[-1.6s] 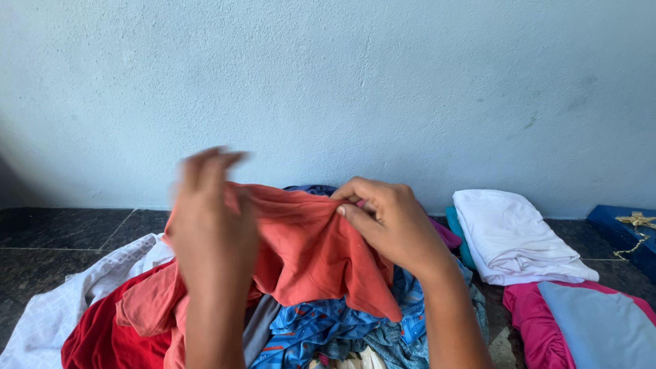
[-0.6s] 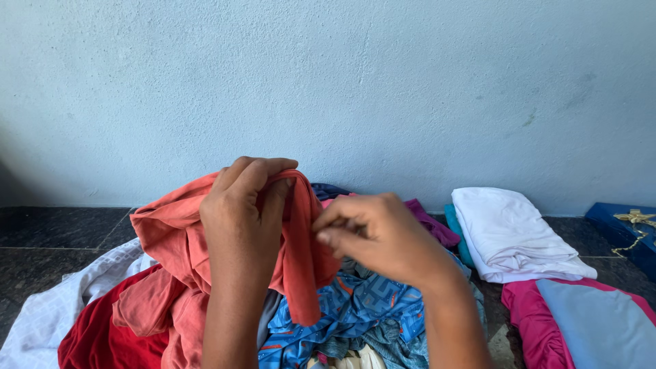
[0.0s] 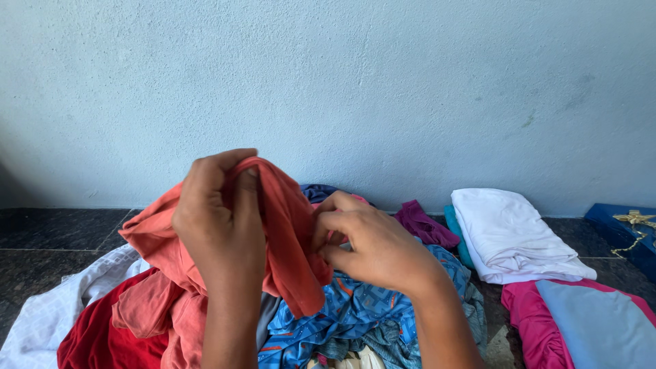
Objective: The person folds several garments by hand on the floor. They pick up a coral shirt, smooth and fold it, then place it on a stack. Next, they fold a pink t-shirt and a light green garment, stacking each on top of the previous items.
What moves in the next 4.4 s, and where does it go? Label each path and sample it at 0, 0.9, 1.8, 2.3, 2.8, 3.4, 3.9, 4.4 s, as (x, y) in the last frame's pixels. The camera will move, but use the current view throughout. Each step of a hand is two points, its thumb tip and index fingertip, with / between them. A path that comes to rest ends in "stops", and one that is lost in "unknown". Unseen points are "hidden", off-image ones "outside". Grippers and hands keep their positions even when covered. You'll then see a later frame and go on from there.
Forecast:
coral shirt: (277, 236) (245, 225) (241, 215) (244, 216) (244, 220) (238, 219) (228, 205) (231, 209)
left hand: (246, 167)/(248, 158) (192, 177)/(209, 170) (174, 186)/(193, 171) (177, 186)/(196, 171) (180, 184)/(202, 172) (175, 180)/(189, 174) (150, 173)/(157, 163) (159, 171)/(162, 161)
right hand: (324, 254)/(319, 247) (303, 248)/(292, 218) (310, 232)/(297, 217) (314, 218)/(303, 206) (314, 229)/(304, 219) (320, 272)/(303, 257) (294, 246)/(299, 244) (290, 224)/(289, 216)

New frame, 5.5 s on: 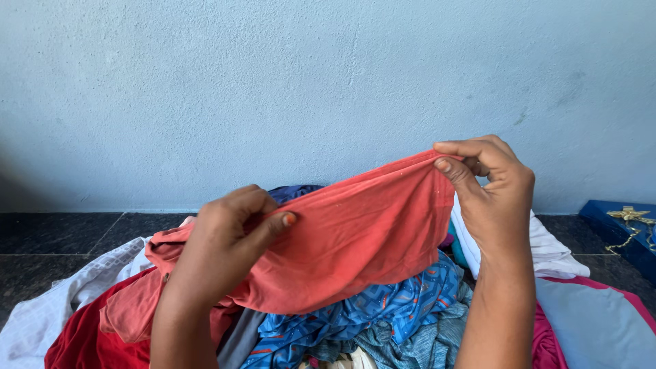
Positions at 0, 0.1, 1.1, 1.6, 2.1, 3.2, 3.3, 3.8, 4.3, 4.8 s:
coral shirt: (318, 251) (312, 251) (289, 251) (310, 281) (327, 269) (333, 234) (343, 255) (324, 247) (296, 289) (320, 267)
left hand: (290, 219)/(271, 225) (283, 212)/(270, 209) (271, 198)/(266, 194) (337, 209)/(332, 193) (320, 245)/(317, 217) (276, 264)/(246, 262) (278, 246)/(254, 247) (252, 226)/(244, 217) (323, 213)/(313, 202) (316, 251)/(298, 246)
right hand: (433, 161)/(441, 148) (431, 162)/(441, 151) (421, 167)/(420, 159) (352, 211)/(344, 191) (425, 154)/(426, 143) (490, 135)/(497, 129) (489, 139)/(496, 133) (477, 133)/(484, 127) (320, 227)/(307, 203) (366, 173)/(364, 168)

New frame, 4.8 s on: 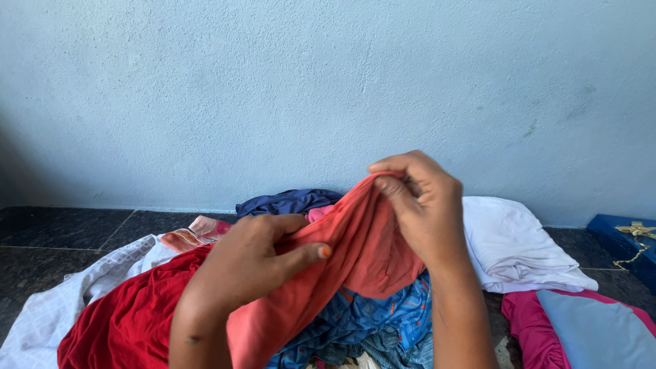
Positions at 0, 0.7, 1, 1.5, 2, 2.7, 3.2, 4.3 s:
coral shirt: (328, 266) (308, 266) (334, 262) (373, 230) (375, 235) (328, 239) (309, 248) (296, 236)
left hand: (325, 251)/(307, 245) (281, 212)/(294, 195) (295, 195)/(282, 155) (320, 234)/(318, 212) (317, 218)/(315, 199) (242, 181)/(250, 161) (205, 220)/(219, 180) (144, 218)/(145, 210)
right hand: (376, 177)/(375, 172) (334, 250)/(333, 199) (349, 197)/(332, 212) (435, 146)/(406, 144) (466, 140)/(431, 132) (395, 177)/(409, 160) (394, 197)/(387, 168) (289, 289)/(285, 279)

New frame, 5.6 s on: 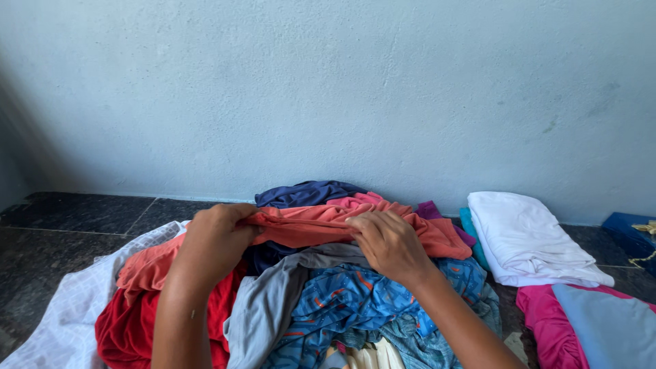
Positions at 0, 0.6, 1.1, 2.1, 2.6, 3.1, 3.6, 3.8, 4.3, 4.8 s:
coral shirt: (302, 225) (305, 224) (294, 209) (270, 213) (329, 209) (321, 258) (340, 250) (335, 251) (330, 254) (328, 258)
left hand: (254, 230)/(258, 217) (250, 222)/(253, 210) (233, 196)/(231, 186) (176, 177)/(177, 158) (270, 232)/(275, 221) (273, 273)/(278, 252) (166, 236)/(145, 246) (187, 253)/(162, 251) (167, 279)/(152, 290) (160, 292)/(137, 313)
right hand: (354, 234)/(353, 222) (354, 233)/(360, 225) (384, 197)/(380, 186) (362, 142)/(378, 154) (438, 210)/(438, 209) (418, 272)/(416, 250) (268, 284)/(266, 244) (268, 258)/(269, 230) (253, 279)/(258, 266) (251, 263)/(250, 235)

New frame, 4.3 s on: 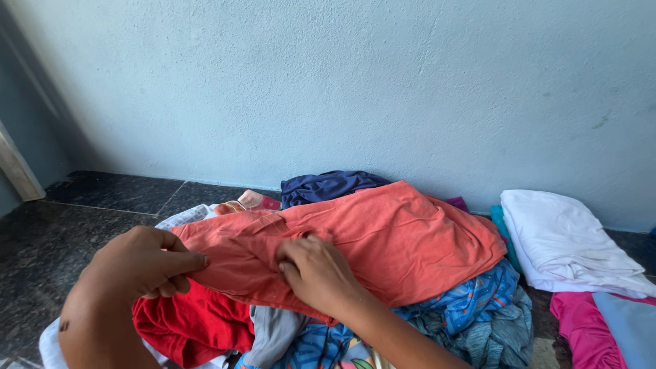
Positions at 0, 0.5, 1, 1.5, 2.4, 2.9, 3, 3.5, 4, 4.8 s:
coral shirt: (359, 248) (356, 251) (361, 253) (402, 251) (375, 254) (338, 254) (335, 255) (339, 256) (332, 203) (363, 216)
left hand: (200, 263)/(186, 272) (193, 274)/(171, 293) (198, 279)/(194, 248) (397, 229)/(406, 197) (322, 232)/(320, 207) (229, 232)/(223, 202) (232, 229)/(221, 200) (253, 258)/(254, 234) (213, 191)/(220, 163) (240, 204)/(243, 168)
right hand: (282, 267)/(286, 255) (281, 252)/(280, 224) (285, 271)/(293, 231) (315, 311)/(319, 290) (386, 248)/(387, 214) (358, 231)/(357, 222) (396, 221)/(388, 216) (462, 264)/(452, 234) (505, 225)/(498, 205) (514, 244)/(504, 237)

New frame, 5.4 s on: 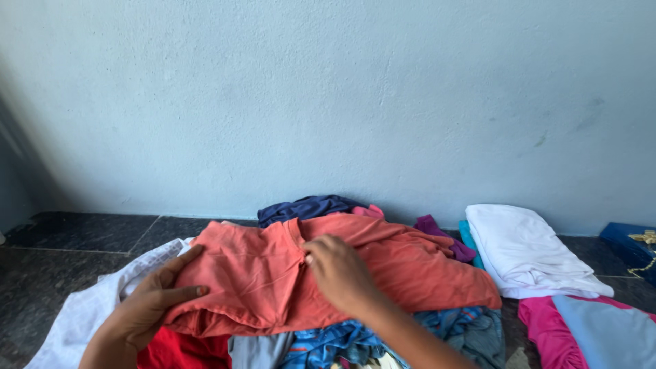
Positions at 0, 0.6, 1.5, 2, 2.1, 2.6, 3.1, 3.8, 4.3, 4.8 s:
coral shirt: (308, 279) (382, 266) (369, 266) (325, 292) (336, 287) (335, 283) (338, 282) (333, 284) (335, 283) (342, 279)
left hand: (203, 286)/(204, 250) (308, 229)/(295, 186) (287, 230)/(300, 240) (250, 233)/(251, 232) (240, 225)/(245, 233) (247, 232)/(256, 235) (244, 232)/(254, 238) (261, 242)/(255, 241) (262, 241)/(260, 239) (255, 244)/(262, 241)
right hand: (310, 258)/(307, 246) (310, 298)/(310, 260) (294, 302)/(291, 279) (349, 287)/(330, 282) (396, 210)/(389, 212) (410, 208)/(404, 204) (407, 218)/(417, 193) (439, 257)/(427, 223) (411, 219)/(410, 218) (409, 197)/(406, 191)

